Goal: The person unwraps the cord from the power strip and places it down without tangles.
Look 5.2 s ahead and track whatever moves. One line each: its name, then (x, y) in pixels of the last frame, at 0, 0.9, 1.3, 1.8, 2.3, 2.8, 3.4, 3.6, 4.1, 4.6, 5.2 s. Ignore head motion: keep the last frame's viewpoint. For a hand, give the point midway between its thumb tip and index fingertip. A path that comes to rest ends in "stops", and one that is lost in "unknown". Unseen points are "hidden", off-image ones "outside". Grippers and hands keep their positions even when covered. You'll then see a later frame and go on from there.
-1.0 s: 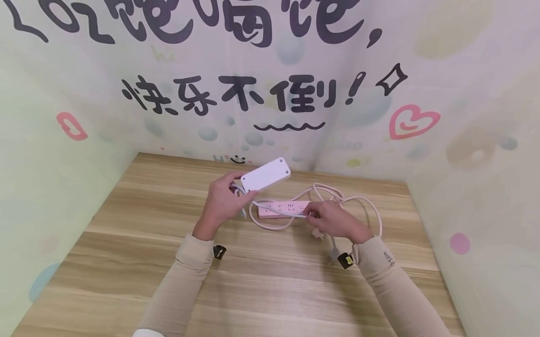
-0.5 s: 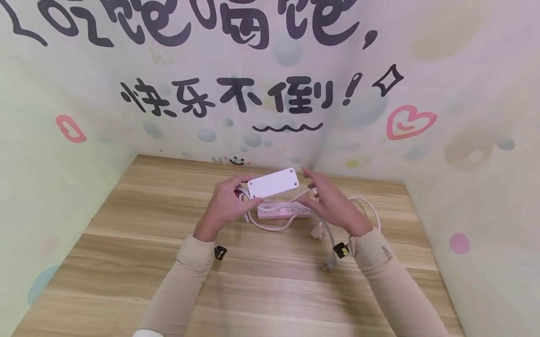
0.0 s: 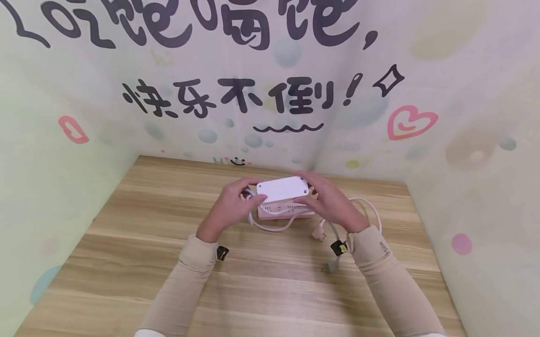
white power strip with cord: (283, 189) (288, 181) (286, 184) (286, 186) (288, 189) (294, 192) (308, 185) (317, 181) (322, 177) (316, 176) (313, 181)
left hand: (264, 190) (270, 206) (283, 207) (281, 214) (275, 225) (250, 217) (221, 208) (208, 209) (202, 212) (209, 209) (213, 217)
right hand: (293, 187) (299, 181) (297, 185) (296, 186) (297, 188) (305, 190) (317, 187) (326, 184) (330, 180) (325, 178) (322, 186)

